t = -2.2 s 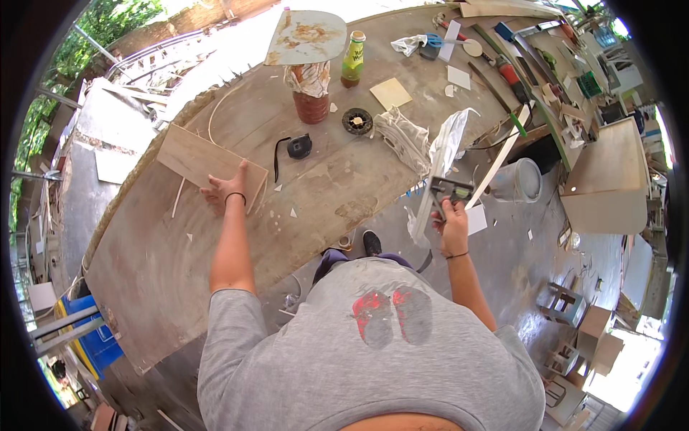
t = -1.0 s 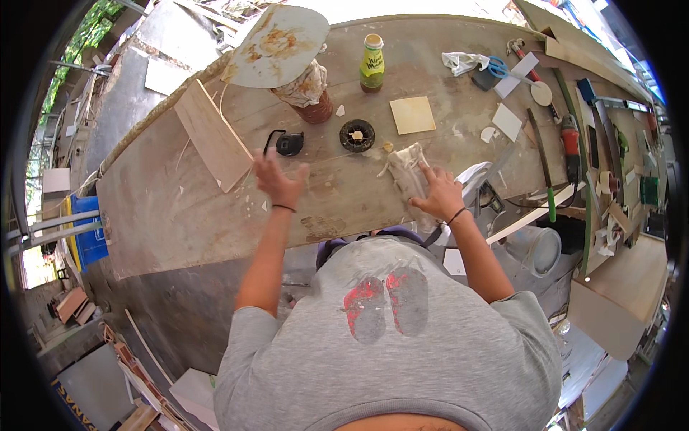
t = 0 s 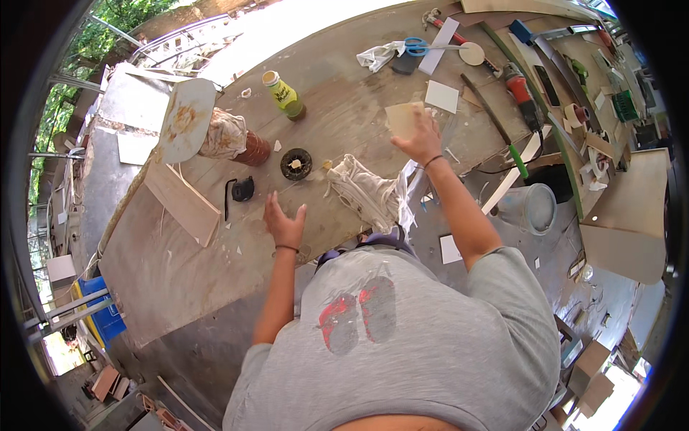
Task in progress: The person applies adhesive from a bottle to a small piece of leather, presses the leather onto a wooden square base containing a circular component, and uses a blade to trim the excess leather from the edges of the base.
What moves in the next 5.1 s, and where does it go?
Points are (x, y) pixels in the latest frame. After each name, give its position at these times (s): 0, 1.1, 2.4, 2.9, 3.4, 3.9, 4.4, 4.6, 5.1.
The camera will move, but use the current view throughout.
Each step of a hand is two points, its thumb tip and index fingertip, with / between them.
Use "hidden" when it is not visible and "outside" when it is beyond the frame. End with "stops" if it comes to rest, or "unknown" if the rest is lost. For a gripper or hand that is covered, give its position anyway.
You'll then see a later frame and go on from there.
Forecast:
tan square sheet: (405, 119) (409, 134) stops
small white glue bottle: hidden (589, 176) (417, 181) (348, 163) (314, 150) (316, 151) (327, 160) (335, 158) (341, 139)
left hand: (300, 208)/(271, 192) (389, 231)/(383, 217) (427, 190)/(422, 194) (295, 211)/(290, 207) (292, 217)/(287, 216) stops
right hand: (392, 140)/(412, 106) (582, 186)/(581, 187) (430, 220)/(421, 200) (345, 176)/(338, 159) (309, 157)/(309, 144) (308, 158)/(307, 148) (317, 167)/(315, 156) (325, 166)/(323, 156) (330, 146)/(328, 137)

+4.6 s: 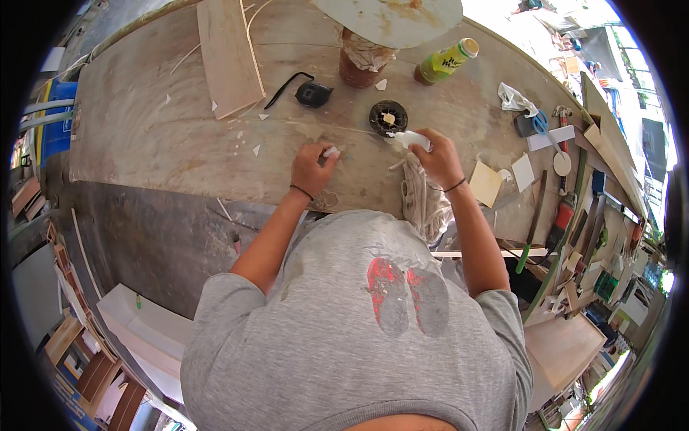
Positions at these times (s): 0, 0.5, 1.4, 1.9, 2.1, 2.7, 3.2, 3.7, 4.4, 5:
small white glue bottle: (413, 140) (431, 130) (414, 113) (415, 127) (417, 125) (420, 132) (393, 158) (421, 179) (477, 143) (476, 143)
small bottle cap: (331, 152) (330, 153) (330, 152) (331, 152) (331, 152) (332, 153) (361, 138) (391, 161) hidden hidden
left hand: (336, 155)/(331, 149) (336, 155)/(331, 149) (337, 155)/(331, 148) (337, 156)/(331, 149) (337, 156)/(332, 148) (337, 156)/(332, 148) (360, 137)/(367, 134) (392, 160)/(391, 160) (380, 138)/(369, 114) (356, 115)/(359, 118)
right hand: (413, 146)/(415, 135) (430, 135)/(434, 125) (412, 118)/(416, 107) (415, 131)/(417, 121) (414, 130)/(418, 119) (419, 136)/(424, 126) (396, 165)/(396, 151) (413, 172)/(405, 165) (460, 142)/(471, 135) (461, 200)/(482, 162)

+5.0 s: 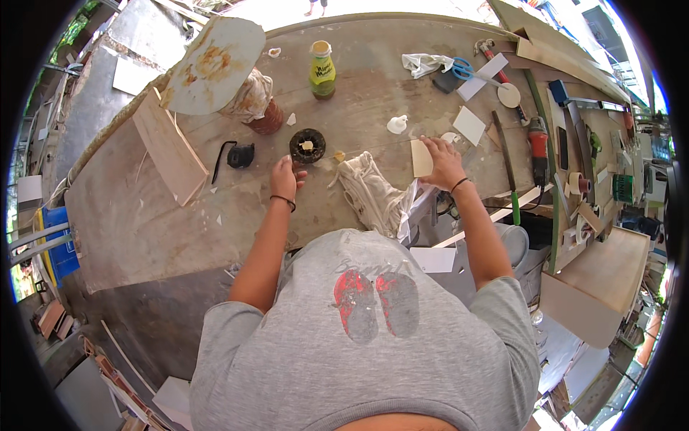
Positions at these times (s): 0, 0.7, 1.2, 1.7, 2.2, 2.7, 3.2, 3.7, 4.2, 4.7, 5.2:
tan square sheet: (423, 158) (434, 155) (452, 150) (340, 183) (303, 189) (310, 148) (302, 147) (303, 147) (306, 145) (307, 145) (304, 170)
left hand: (289, 155)/(295, 156) (288, 166)/(292, 166) (291, 169)/(295, 167) (319, 170)/(330, 161) (297, 201)/(292, 149) (281, 162)/(275, 152) (291, 162)/(286, 156) (298, 150)/(286, 149) (305, 146)/(297, 144) (305, 147)/(299, 144) (302, 173)/(296, 165)
right hand: (422, 183)/(423, 138) (442, 177)/(442, 136) (470, 156)/(468, 141) (372, 183)/(354, 168) (334, 224)/(326, 176) (330, 170)/(324, 124) (323, 164)/(314, 124) (323, 165)/(313, 126) (322, 166)/(314, 123) (323, 166)/(312, 119) (338, 159)/(329, 150)

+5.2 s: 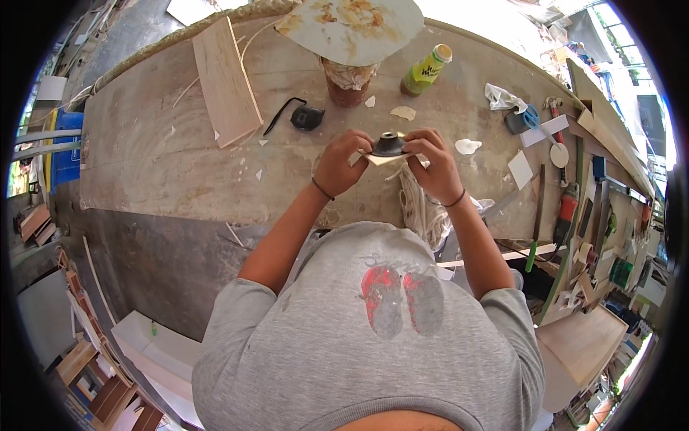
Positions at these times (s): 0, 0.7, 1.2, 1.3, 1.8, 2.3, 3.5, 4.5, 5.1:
tan square sheet: (385, 158) (383, 167) (349, 181) hidden hidden hidden (373, 209) stops
left hand: (369, 158)/(368, 149) (363, 166)/(361, 158) (350, 170)/(340, 159) (377, 186)/(368, 160) (377, 200)/(376, 186) (377, 195)/(377, 182) (337, 299)/(337, 306) (313, 315)/(315, 320) (311, 334)/(308, 321)
right hand: (411, 159)/(408, 147) (409, 173)/(416, 160) (352, 191)/(349, 169) (342, 194)/(336, 169) (331, 210)/(323, 184) (325, 205)/(318, 177) (369, 345)/(361, 336) (333, 359)/(331, 351) (336, 336)/(337, 328)

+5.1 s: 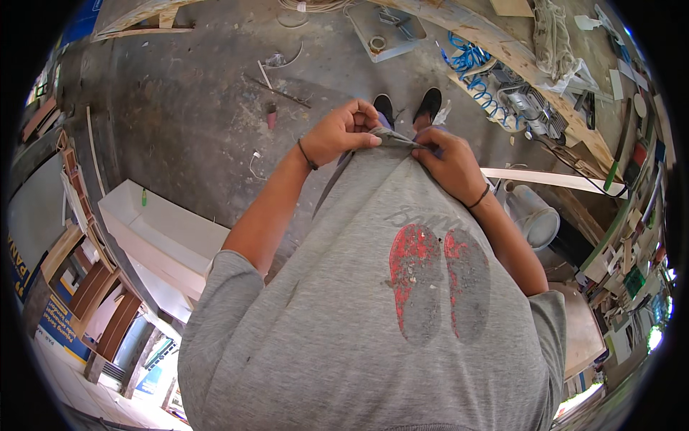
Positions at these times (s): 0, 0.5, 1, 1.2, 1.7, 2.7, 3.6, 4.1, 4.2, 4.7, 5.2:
tan square sheet: (511, 8) (511, 8) (511, 8) (511, 8) (511, 8) (511, 8) (511, 8) outside outside (491, 11) hidden
left hand: (378, 142)/(377, 121) (374, 129)/(371, 118) (374, 130)/(371, 121) (375, 131)/(372, 122) (362, 113)/(359, 110) (398, 113)/(400, 110) (446, 72)/(441, 79) (408, 48)/(412, 55) (408, 49)/(412, 56) (449, 6)/(439, 5) (530, 8)/(520, 0)
right hand: (417, 154)/(420, 144) (418, 150)/(416, 137) (412, 190)/(407, 184) (416, 182)/(416, 178) (433, 141)/(431, 134) (433, 128)/(433, 118) (486, 19)/(485, 12) outside outside outside outside

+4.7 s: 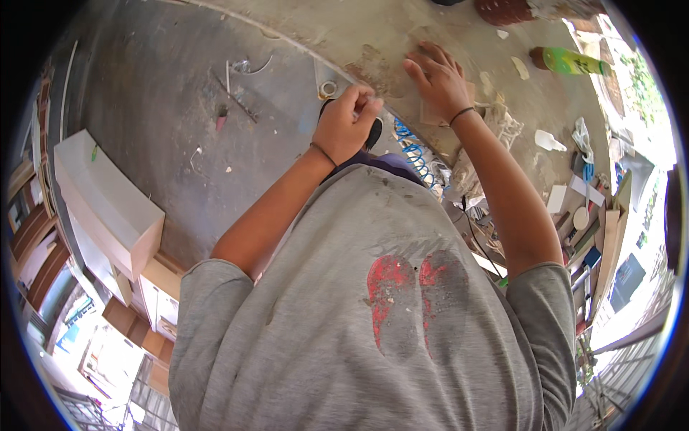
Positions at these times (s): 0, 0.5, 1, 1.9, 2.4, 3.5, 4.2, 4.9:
left hand: (379, 105)/(373, 98) (473, 125)/(471, 109) (473, 106)/(476, 88) (465, 104)/(470, 86) (451, 82)/(438, 59) (463, 100)/(462, 89) (468, 92)/(463, 75) (458, 86)/(462, 61)
right hand: (408, 68)/(414, 51) (408, 79)/(413, 53) (410, 75)/(419, 52) (417, 80)/(425, 53) (436, 71)/(443, 51) (401, 106)/(411, 75) (416, 76)/(420, 46) (421, 75)/(431, 55)

